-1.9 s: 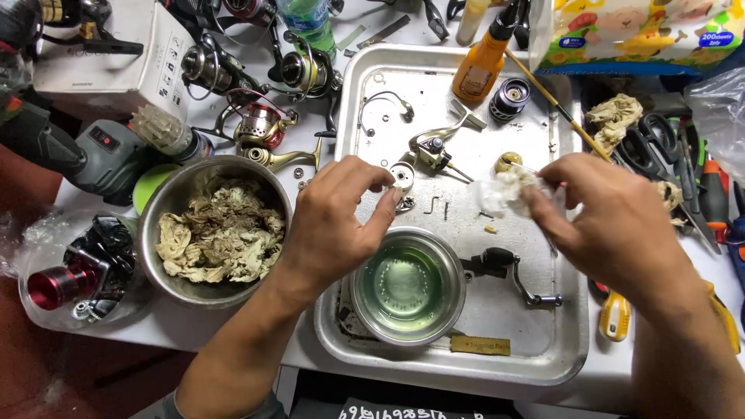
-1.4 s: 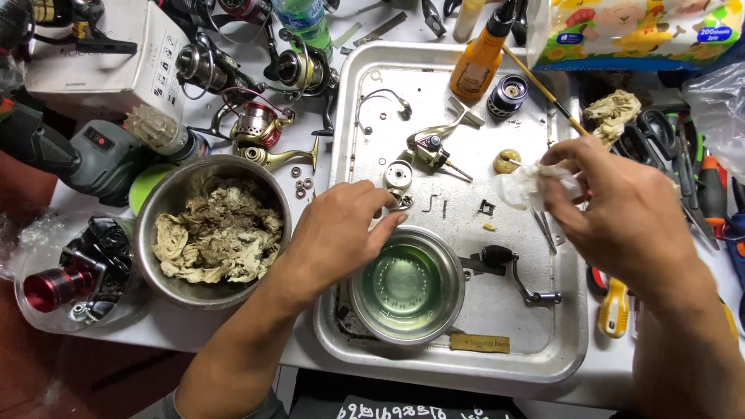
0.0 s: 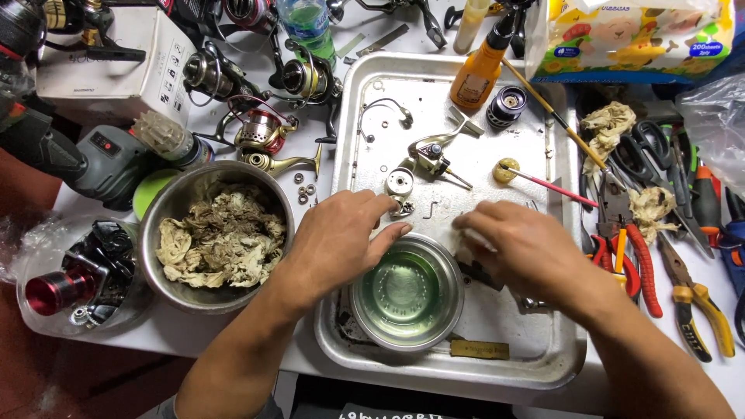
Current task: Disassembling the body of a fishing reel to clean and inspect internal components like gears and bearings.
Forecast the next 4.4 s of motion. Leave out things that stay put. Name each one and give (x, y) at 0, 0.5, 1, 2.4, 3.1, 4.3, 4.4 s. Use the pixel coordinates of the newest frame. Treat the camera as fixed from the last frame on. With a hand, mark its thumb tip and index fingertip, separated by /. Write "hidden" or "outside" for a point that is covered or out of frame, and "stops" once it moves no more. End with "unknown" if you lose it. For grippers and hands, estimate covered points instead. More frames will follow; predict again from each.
white tissue: (466, 242) (535, 239) (550, 226) stops
small steel bowl of green solvent: (406, 292) (406, 292) (407, 292) (357, 257) (229, 220) (235, 223) (235, 223)
left hand: (404, 228)/(394, 210) (405, 220)/(390, 203) (399, 227)/(390, 223) (321, 207)/(334, 195) (180, 197)/(185, 187) (439, 280)/(435, 254) (444, 278)/(439, 253)
right hand: (473, 251)/(458, 229) (543, 228)/(552, 228) (496, 235)/(501, 211) (502, 233)/(502, 211) (506, 261)/(505, 240) (481, 293)/(478, 287) (485, 288)/(477, 284)

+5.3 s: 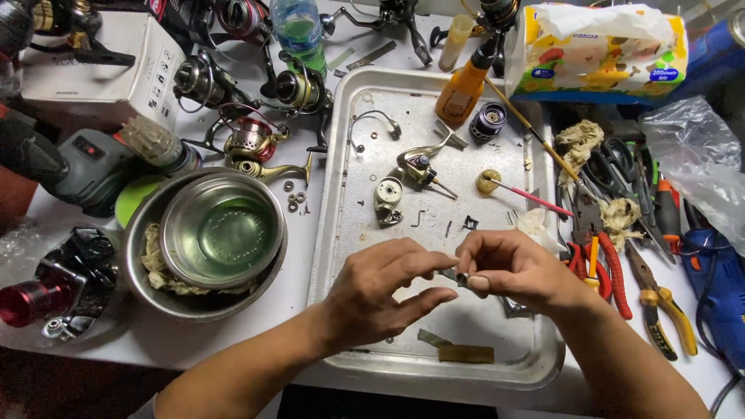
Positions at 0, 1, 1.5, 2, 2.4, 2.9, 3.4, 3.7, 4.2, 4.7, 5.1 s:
small ball bearing: (462, 278) (453, 288) (453, 289) (450, 287) (446, 281) (436, 261) (434, 251) hidden hidden hidden hidden
left hand: (456, 295)/(452, 264) (453, 299)/(458, 274) (453, 301)/(459, 275) (453, 302)/(451, 279) (449, 293)/(444, 275) (430, 267)/(435, 256) (432, 257)/(432, 244) (434, 268)/(429, 217) (397, 219)/(411, 228) (361, 192)/(375, 226) (368, 195)/(373, 225)
right hand: (474, 283)/(464, 276) (461, 293)/(448, 292) (459, 294)/(447, 293) (466, 285)/(467, 278) (491, 312)/(479, 300) (480, 312)/(467, 285) (471, 278)/(469, 234) (435, 276)/(435, 257) (522, 144)/(516, 133) (483, 161)/(484, 154) (436, 154)/(437, 150)

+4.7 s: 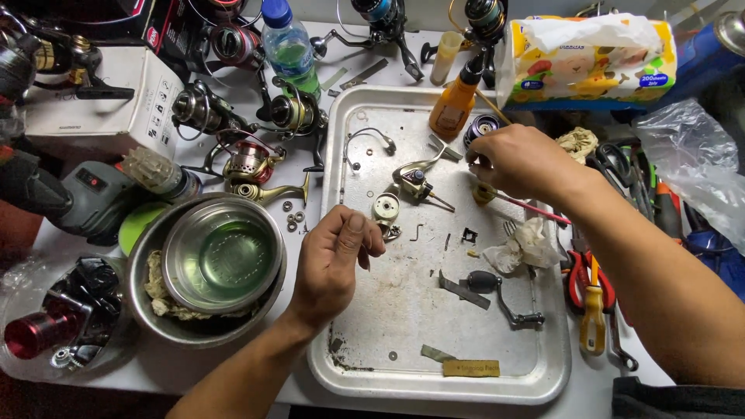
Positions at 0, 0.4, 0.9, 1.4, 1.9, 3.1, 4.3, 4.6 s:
silver reel body with shaft: (413, 182) (411, 179) (409, 135) (405, 107) (407, 113) (409, 121) stops
silver reel rotor: (385, 209) (385, 209) (385, 209) (385, 209) (385, 209) (381, 214) (450, 294) (452, 297)
left hand: (355, 214)/(371, 246) (362, 217)/(369, 246) (355, 216)/(362, 234) (356, 216)/(361, 235) (354, 219)/(359, 238) (358, 212)/(354, 216) (448, 317)/(447, 279) (449, 321)/(450, 283)
right hand: (478, 173)/(478, 166) (431, 168)/(432, 164) (428, 145)/(433, 146) (407, 126)/(416, 144) (401, 131)/(404, 145) (391, 214)/(381, 210) (459, 299)/(440, 264) (458, 298)/(437, 269)

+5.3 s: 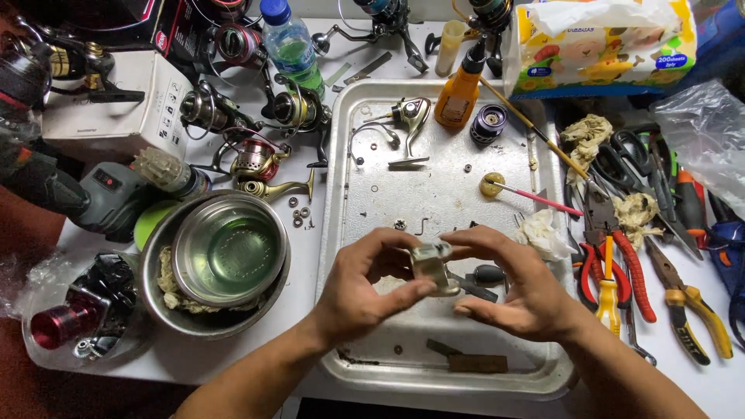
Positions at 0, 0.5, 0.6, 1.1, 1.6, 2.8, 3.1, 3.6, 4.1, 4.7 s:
silver reel rotor: (433, 268) (415, 243) (414, 243) (399, 232) (399, 234) (440, 278) (444, 279) (446, 279) (439, 274) (414, 256)
left hand: (430, 290)/(422, 250) (392, 225)/(397, 219) (390, 223)/(397, 219) (374, 211)/(386, 206) (375, 211)/(397, 214) (419, 248)/(435, 267) (419, 252)/(427, 277) (460, 327)/(437, 279) (444, 295)/(433, 256) (417, 274)/(416, 228)
right hand: (457, 304)/(447, 235) (485, 231)/(456, 251) (487, 229)/(448, 230) (474, 236)/(461, 216) (472, 239)/(458, 221) (444, 290)/(435, 252) (443, 292)/(435, 255) (444, 283)/(437, 256) (445, 283)/(439, 246) (530, 193)/(535, 173)

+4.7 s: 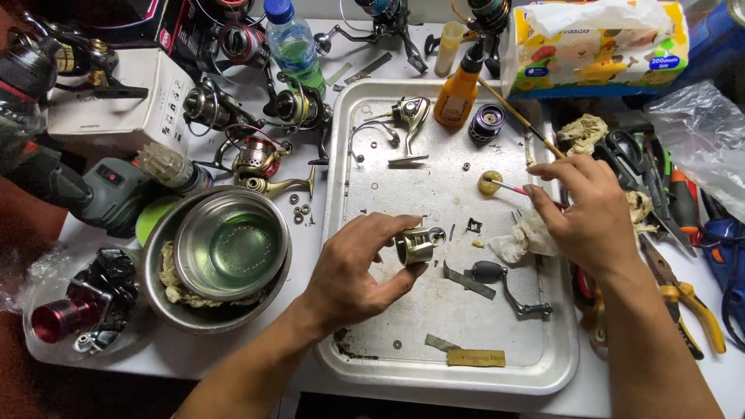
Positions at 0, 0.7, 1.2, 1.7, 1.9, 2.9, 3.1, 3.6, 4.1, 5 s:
white tissue: (524, 239) (524, 239) (524, 239) (524, 239) (524, 239) (435, 274) (425, 255) (464, 253) (465, 275) (475, 264)
silver reel rotor: (417, 246) (411, 240) (417, 240) (423, 255) (426, 256) (422, 256) (410, 248) (438, 264) (440, 271) (437, 261)
left hand: (418, 268)/(417, 222) (415, 261)/(410, 219) (422, 272)/(415, 221) (429, 295)/(417, 240) (428, 294)/(419, 241) (427, 288)/(419, 241) (419, 278)/(407, 238) (435, 290)/(432, 235) (445, 308)/(436, 242) (422, 281)/(427, 224)

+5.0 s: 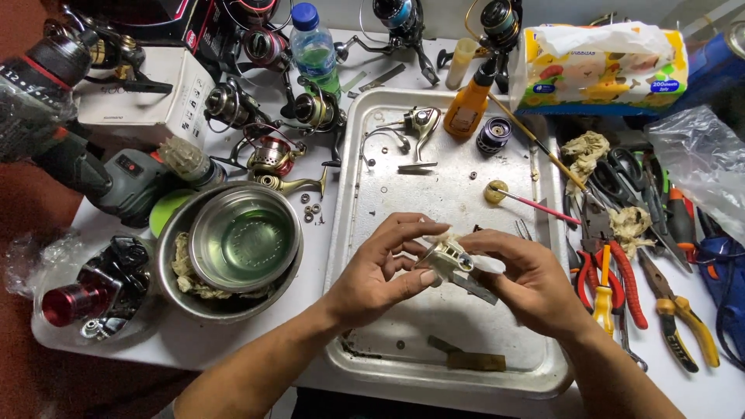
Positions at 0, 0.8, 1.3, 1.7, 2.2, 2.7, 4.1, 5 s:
white tissue: (484, 264) (468, 255) (464, 263) (473, 278) (447, 306) (448, 284) (451, 287) (471, 280)
silver reel rotor: (448, 260) (427, 250) (420, 250) (436, 264) hidden hidden (427, 286) (431, 265)
left hand: (435, 276)/(441, 223) (426, 274)/(410, 213) (430, 274)/(405, 218) (439, 285)/(431, 238) (453, 305)/(439, 249) (440, 294)/(423, 246) (423, 280)/(418, 182) (430, 289)/(418, 224)
right hand: (475, 273)/(459, 246) (472, 280)/(469, 261) (463, 289)/(459, 268) (463, 293)/(469, 277) (456, 316)/(446, 300) (465, 298)/(463, 280) (464, 309)/(450, 294) (480, 303)/(456, 286)

